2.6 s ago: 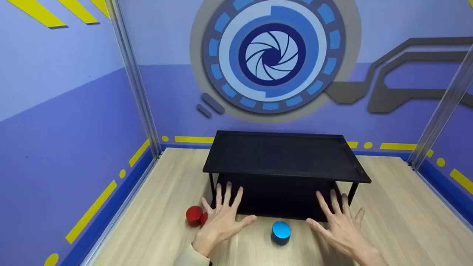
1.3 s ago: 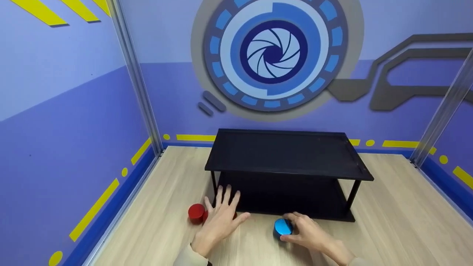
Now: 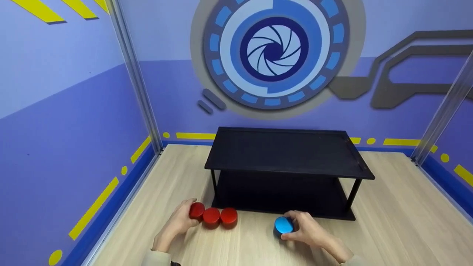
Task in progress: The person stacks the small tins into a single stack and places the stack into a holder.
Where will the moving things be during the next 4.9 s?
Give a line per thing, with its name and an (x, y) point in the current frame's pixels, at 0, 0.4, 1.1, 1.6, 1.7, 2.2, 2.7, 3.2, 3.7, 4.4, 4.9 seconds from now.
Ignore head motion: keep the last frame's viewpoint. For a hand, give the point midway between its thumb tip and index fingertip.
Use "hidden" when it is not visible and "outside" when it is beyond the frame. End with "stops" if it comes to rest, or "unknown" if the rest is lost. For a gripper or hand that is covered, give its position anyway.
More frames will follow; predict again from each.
small round red tin: (197, 211) (197, 211) (197, 211) (195, 208) (195, 208) (203, 204) (213, 202) (223, 201) (232, 201) (242, 203) (249, 205)
left hand: (200, 213) (200, 212) (201, 213) (199, 211) (200, 210) (206, 206) (217, 203) (226, 202) (235, 202) (246, 206) (252, 207)

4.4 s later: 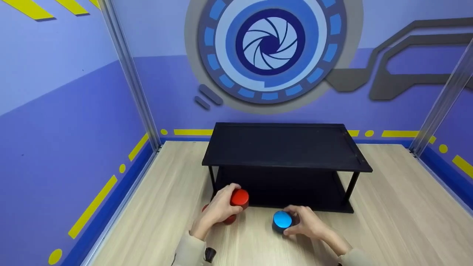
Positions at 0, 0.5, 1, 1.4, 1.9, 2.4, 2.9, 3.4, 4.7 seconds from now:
small round red tin: (239, 199) (247, 200) (255, 203) (262, 205) (271, 208) (279, 211) (284, 213) stops
left hand: (244, 201) (251, 202) (259, 204) (266, 207) (276, 210) (284, 213) (288, 215) (288, 216) (246, 200)

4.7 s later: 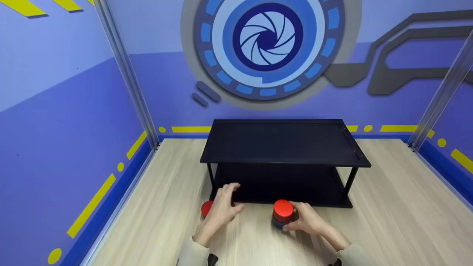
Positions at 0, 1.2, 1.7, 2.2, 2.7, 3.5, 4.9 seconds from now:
small round red tin: (206, 209) (211, 210) (210, 209) (209, 204) (211, 199) (223, 194) (246, 193)
left hand: (245, 197) (215, 212) (213, 212) (213, 206) (215, 200) (227, 195) (250, 193)

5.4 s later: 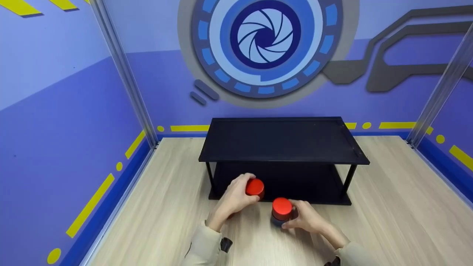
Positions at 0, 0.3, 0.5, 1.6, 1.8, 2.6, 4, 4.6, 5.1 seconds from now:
small round red tin: (255, 189) (262, 189) (266, 190) (283, 198) stops
small round red tin: (225, 209) (225, 209) (225, 209) (225, 209) (225, 209) (225, 209) (229, 208) (231, 207) (239, 202)
left hand: (260, 190) (267, 190) (270, 191) (288, 199) (288, 200) (285, 200) (233, 210) (233, 209) (243, 204)

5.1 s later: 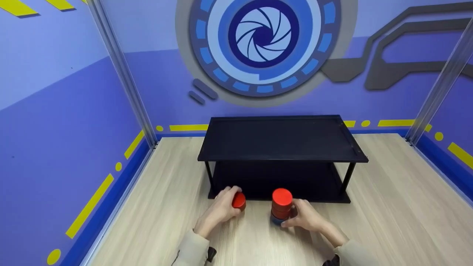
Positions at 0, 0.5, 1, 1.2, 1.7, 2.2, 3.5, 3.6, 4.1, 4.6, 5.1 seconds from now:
small round red tin: (281, 211) (281, 211) (281, 211) (281, 211) (281, 211) (281, 211) (281, 211) (281, 213) (280, 214) (278, 206) (279, 189)
small round red tin: (282, 199) (282, 199) (282, 199) (282, 199) (282, 199) (282, 199) (282, 199) (282, 203) (281, 204) (280, 195) (281, 177)
small round red tin: (238, 201) (248, 197) (254, 191) (257, 188) (265, 183) (278, 187) (282, 191) (282, 191) (282, 191) (282, 181) (282, 162)
small round blue tin: (278, 221) (278, 221) (278, 221) (278, 221) (278, 221) (278, 221) (278, 221) (280, 222) (281, 223) (279, 215) (280, 198)
left hand: (243, 203) (253, 198) (260, 192) (263, 188) (272, 183) (285, 186) (280, 214) (281, 216) (284, 218) (282, 209) (282, 193)
right hand: (283, 219) (284, 220) (284, 220) (283, 220) (283, 219) (283, 218) (283, 218) (284, 218) (284, 220) (283, 214) (284, 197)

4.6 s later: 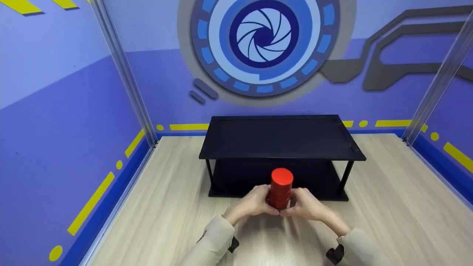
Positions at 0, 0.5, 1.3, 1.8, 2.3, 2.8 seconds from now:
small round red tin: (279, 202) (279, 186) (280, 169) (282, 156) (283, 143) (281, 138)
small round red tin: (280, 192) (281, 175) (282, 157) (284, 143) (285, 131) (283, 126)
small round red tin: (282, 179) (282, 160) (283, 142) (285, 127) (286, 115) (285, 110)
small round blue tin: (279, 212) (280, 195) (281, 179) (282, 166) (283, 154) (280, 148)
left hand: (282, 207) (282, 191) (283, 176) (283, 163) (283, 150) (280, 142)
right hand: (283, 211) (284, 194) (284, 179) (284, 166) (285, 154) (281, 147)

